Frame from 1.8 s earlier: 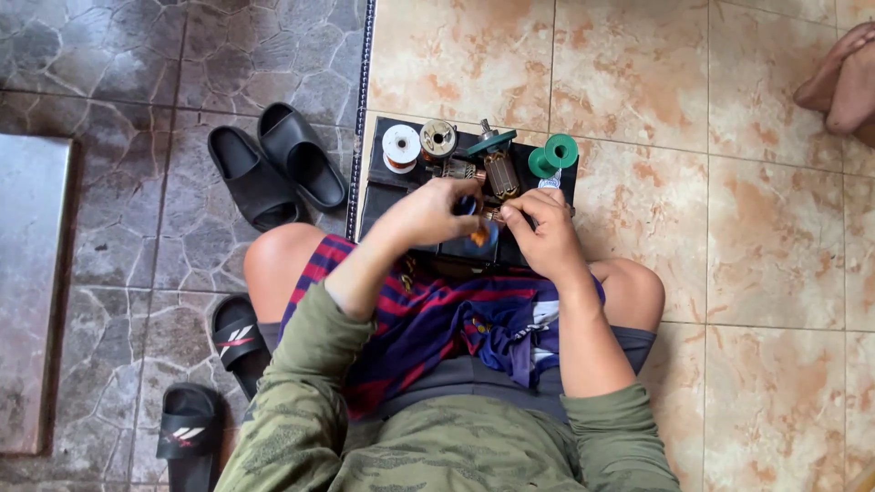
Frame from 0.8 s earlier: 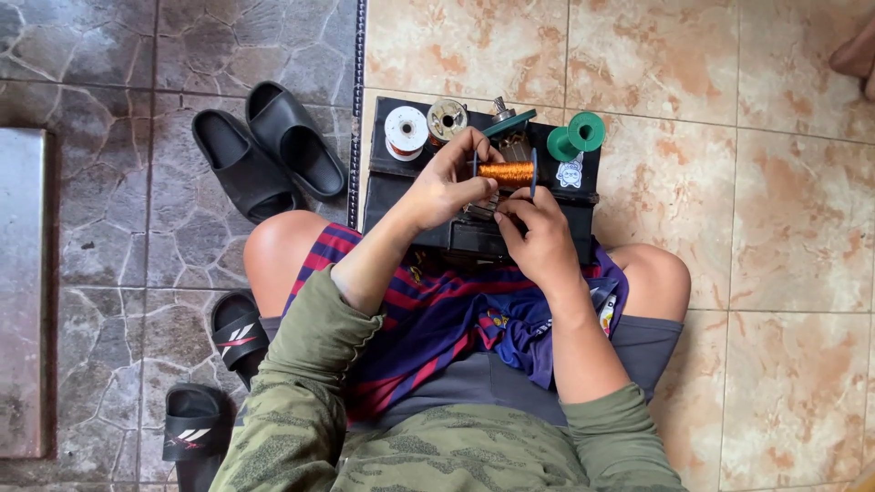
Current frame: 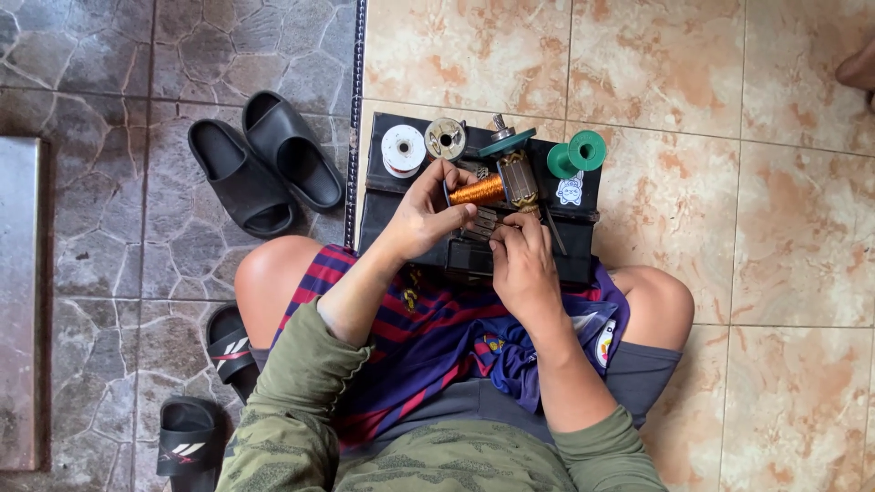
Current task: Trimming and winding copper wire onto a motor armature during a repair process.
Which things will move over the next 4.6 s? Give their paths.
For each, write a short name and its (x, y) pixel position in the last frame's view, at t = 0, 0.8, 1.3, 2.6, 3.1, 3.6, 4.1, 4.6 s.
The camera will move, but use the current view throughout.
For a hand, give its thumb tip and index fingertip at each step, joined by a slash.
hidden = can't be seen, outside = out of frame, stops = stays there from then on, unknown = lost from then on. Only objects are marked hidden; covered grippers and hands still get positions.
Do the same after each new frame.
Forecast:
blue spool of copper wire: (477, 191) (478, 191) (475, 190) (468, 185) (469, 186) (470, 187) (466, 183) (445, 212)
left hand: (471, 206)/(452, 187) (473, 206)/(451, 187) (468, 205)/(449, 185) (463, 200)/(443, 181) (465, 200)/(443, 182) (465, 201)/(444, 183) (457, 194)/(438, 176) (427, 207)/(448, 192)
right hand: (491, 240)/(496, 241) (493, 232)/(500, 233) (503, 222)/(505, 224) (495, 235)/(498, 232) (494, 216)/(493, 218) (480, 228)/(477, 228) (515, 238)/(508, 241) (549, 216)/(534, 225)

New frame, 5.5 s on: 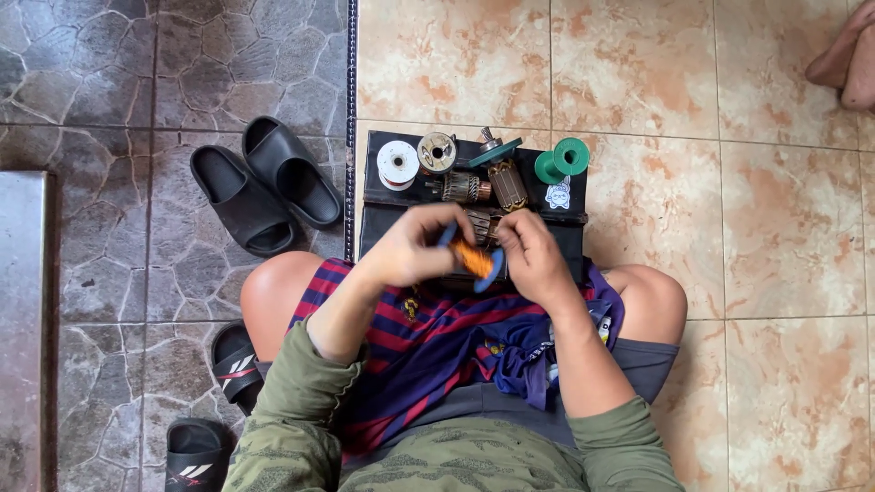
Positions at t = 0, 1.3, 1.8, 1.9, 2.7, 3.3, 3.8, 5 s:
blue spool of copper wire: (470, 257) (446, 196) (453, 200) (453, 205) (463, 261) (459, 236) (457, 205) (448, 202)
left hand: (460, 260)/(471, 241) (436, 202)/(438, 181) (443, 206)/(446, 186) (441, 213)/(447, 190) (452, 263)/(468, 245) (456, 252)/(455, 223) (451, 215)/(442, 196) (442, 209)/(437, 189)
right hand: (501, 229)/(499, 233) (495, 247)/(492, 244) (498, 246)/(495, 241) (500, 240)/(498, 234) (494, 216)/(493, 213) (498, 223)/(498, 219) (472, 237)/(478, 232) (493, 234)/(494, 234)

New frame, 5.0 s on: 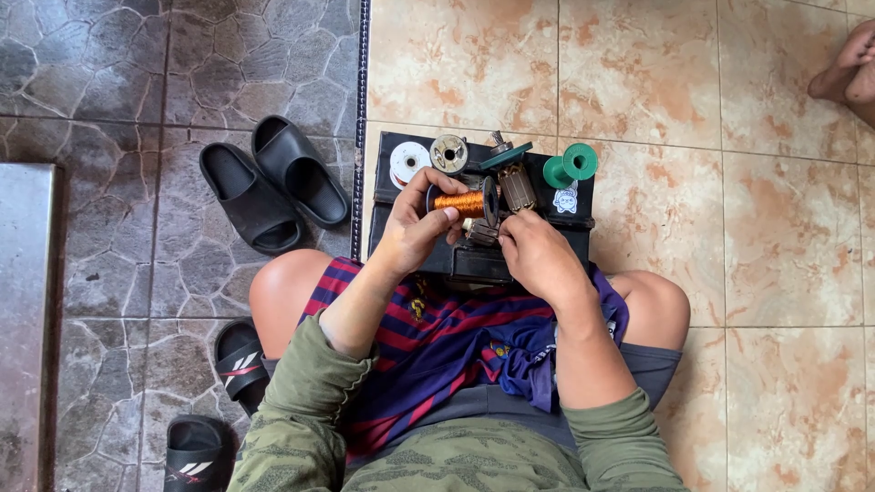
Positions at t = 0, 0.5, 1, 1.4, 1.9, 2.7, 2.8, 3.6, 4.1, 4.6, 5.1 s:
blue spool of copper wire: (461, 204) (457, 201) (451, 204) (449, 199) (448, 200) (448, 198) (447, 196) (486, 281) (490, 267) (469, 200) (477, 214)
left hand: (455, 210)/(451, 190) (449, 208)/(446, 189) (439, 210)/(439, 189) (438, 207)/(438, 186) (438, 205)/(438, 185) (437, 204)/(437, 183) (437, 202)/(437, 182) (481, 301)/(494, 265) (487, 276)/(490, 256) (467, 209)/(451, 201) (485, 227)/(454, 210)
right hand: (503, 238)/(504, 239) (505, 232)/(504, 229) (485, 206)/(471, 217) (503, 233)/(498, 231) (512, 247)/(508, 241) (479, 240)/(472, 235) (490, 252)/(486, 247) (548, 223)/(542, 237) (501, 247)/(501, 255) (493, 227)/(487, 228) (495, 235)/(490, 237)

